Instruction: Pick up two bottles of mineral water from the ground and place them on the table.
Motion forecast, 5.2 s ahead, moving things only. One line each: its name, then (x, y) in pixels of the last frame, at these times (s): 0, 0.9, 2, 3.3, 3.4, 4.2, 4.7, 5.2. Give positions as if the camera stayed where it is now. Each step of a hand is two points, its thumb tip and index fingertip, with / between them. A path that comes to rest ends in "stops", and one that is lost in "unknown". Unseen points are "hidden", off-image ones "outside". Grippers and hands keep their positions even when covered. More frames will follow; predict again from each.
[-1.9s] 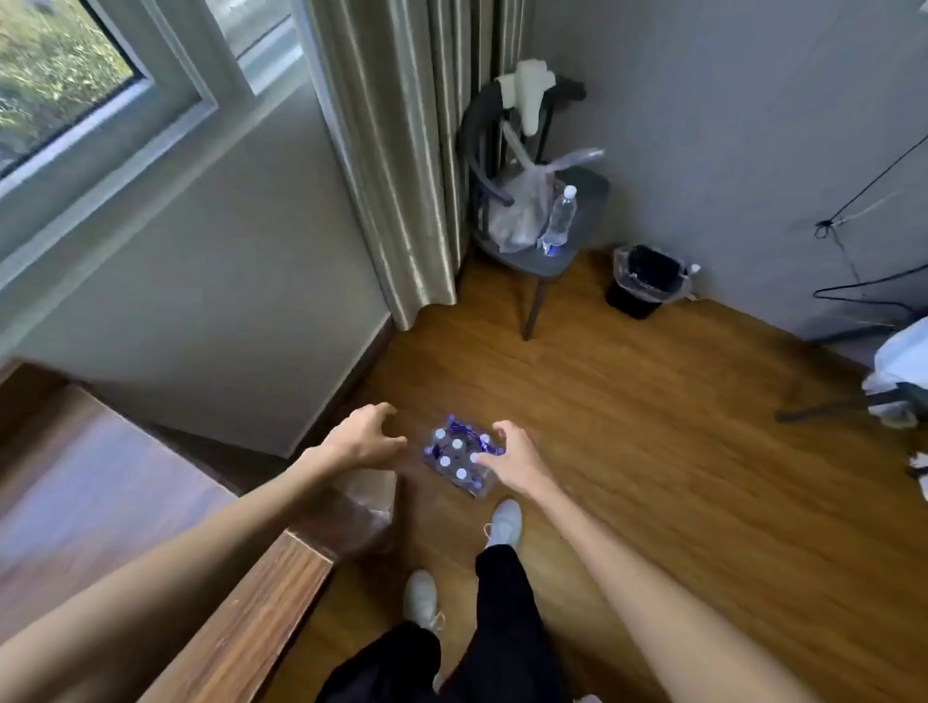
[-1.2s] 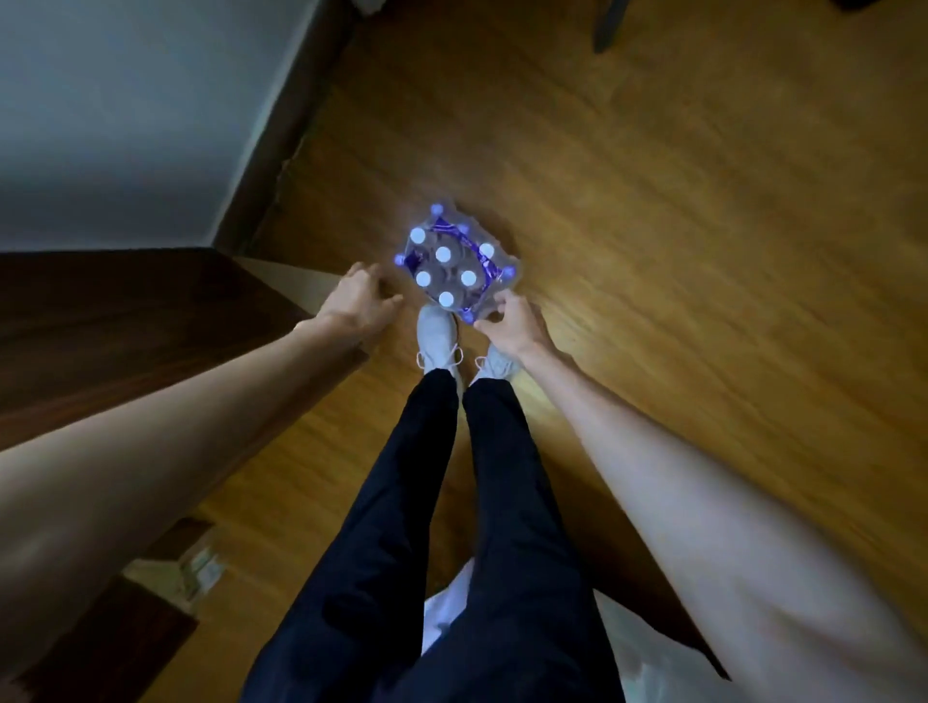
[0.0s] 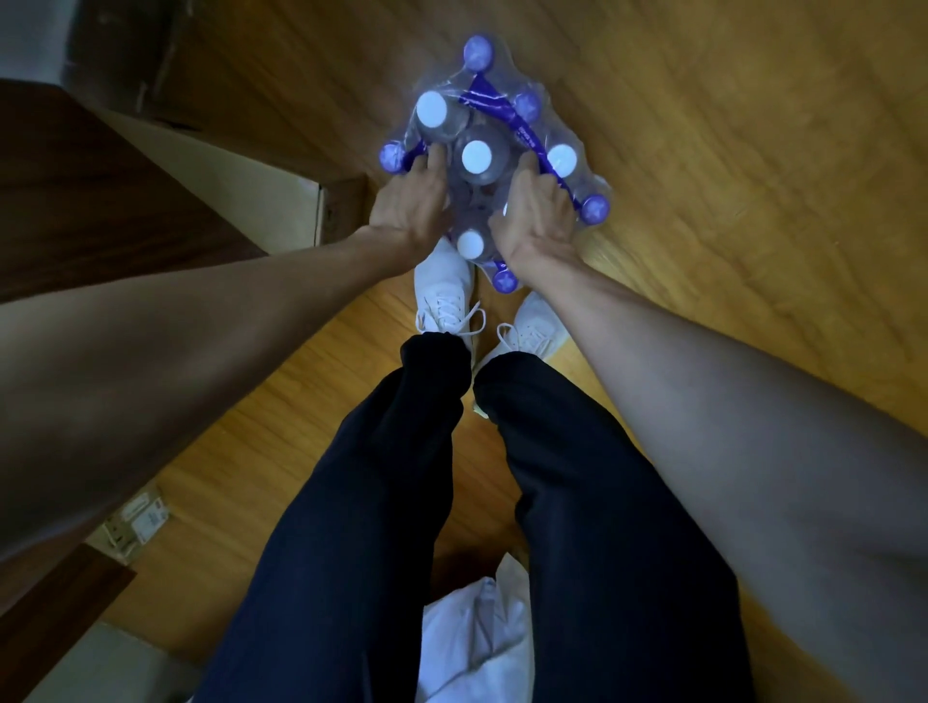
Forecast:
clear water bottle with white cap and blue label: (431, 196) (415, 243) hidden hidden hidden outside outside outside
clear water bottle with white cap and blue label: (512, 203) (496, 237) hidden hidden hidden hidden outside outside
left hand: (444, 201)/(439, 158) (430, 285)/(385, 239) unknown
right hand: (512, 207)/(526, 167) (450, 249)/(533, 217) unknown

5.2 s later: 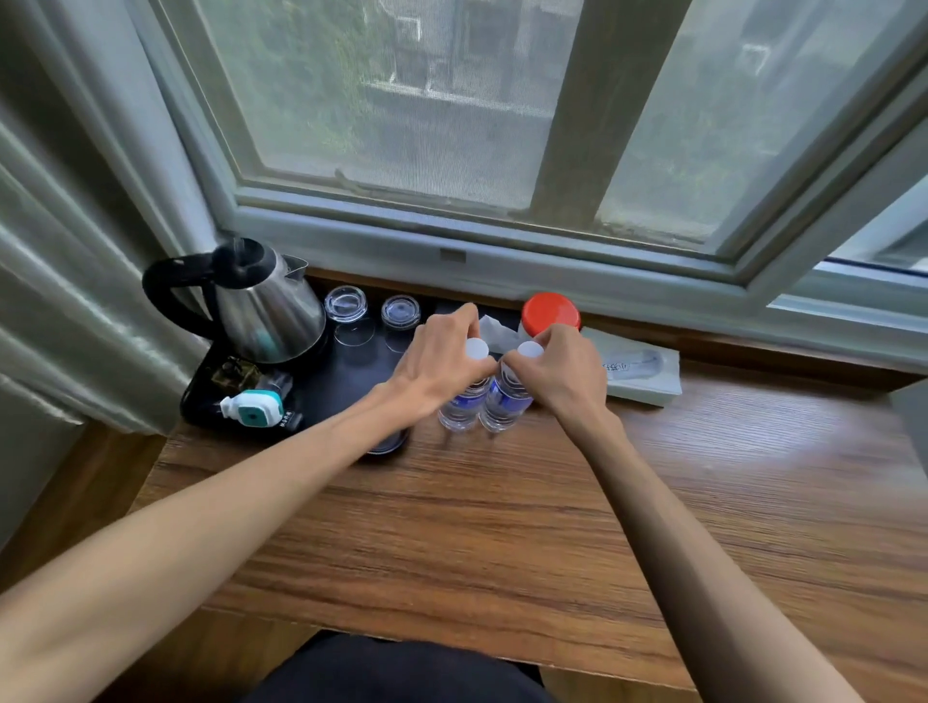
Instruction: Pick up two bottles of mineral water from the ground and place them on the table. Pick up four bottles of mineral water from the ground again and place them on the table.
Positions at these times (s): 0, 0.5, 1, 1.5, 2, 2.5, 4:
clear water bottle with white cap and blue label: (465, 390) (464, 380) (467, 377) (452, 365) stops
left hand: (490, 359)/(469, 346) (486, 347)/(460, 334) (489, 350)/(466, 329) (542, 379)/(539, 349) (866, 643)/(852, 556) outside (877, 694)/(857, 681)
right hand: (513, 358)/(533, 365) (502, 341)/(528, 350) (508, 347)/(535, 340) (587, 401)/(622, 374) outside outside outside

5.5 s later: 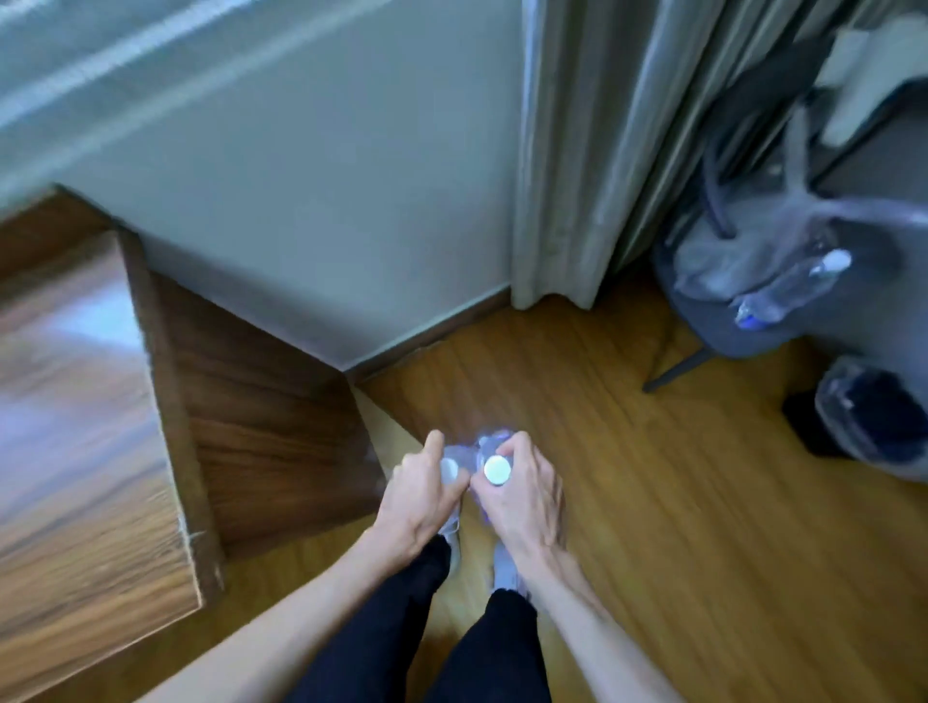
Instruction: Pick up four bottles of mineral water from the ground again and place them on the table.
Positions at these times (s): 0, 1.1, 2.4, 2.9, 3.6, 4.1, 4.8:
clear water bottle with white cap and blue label: (454, 467) outside outside outside outside outside outside
clear water bottle with white cap and blue label: (496, 464) outside outside outside outside outside outside

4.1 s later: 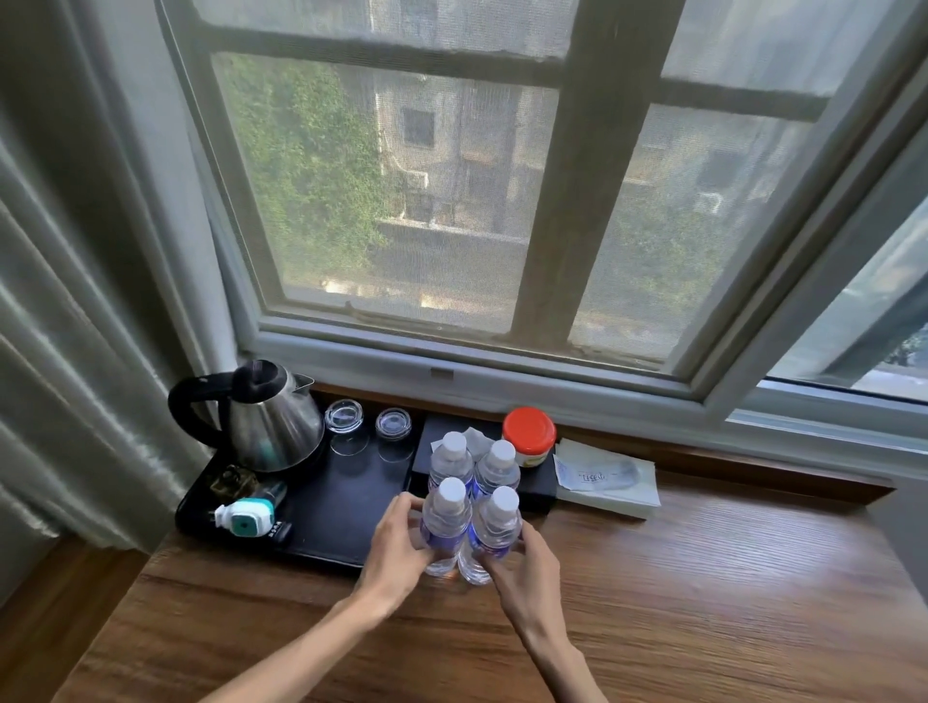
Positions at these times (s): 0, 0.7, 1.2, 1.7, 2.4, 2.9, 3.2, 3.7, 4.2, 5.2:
clear water bottle with white cap and blue label: (451, 464) (451, 464) (451, 464) (451, 464) (451, 464) (451, 464) (448, 483) (418, 509) (324, 486) (332, 465)
clear water bottle with white cap and blue label: (497, 470) (497, 470) (497, 470) (497, 470) (497, 470) (497, 470) (494, 489) (466, 522) (368, 491) (373, 477)
clear water bottle with white cap and blue label: (445, 526) (417, 539) (324, 468) (334, 436) (336, 432) (339, 424) stops
clear water bottle with white cap and blue label: (492, 535) (470, 545) (371, 472) (373, 441) (375, 437) stops
left hand: (444, 552)/(431, 520) (436, 580)/(418, 540) (345, 512)/(331, 482) (356, 475)/(336, 455) (360, 470)/(334, 448) (434, 535)/(412, 488) (468, 516)/(448, 491) (434, 547)/(422, 516) (341, 524)/(319, 501) (350, 491)/(328, 464)
right hand: (475, 559)/(493, 526) (438, 581)/(465, 534) (352, 504)/(376, 476) (361, 472)/(381, 458) (357, 469)/(396, 445) (471, 544)/(513, 516) (472, 517)/(493, 492) (437, 544)/(466, 514) (341, 519)/(366, 475) (346, 505)/(369, 485)

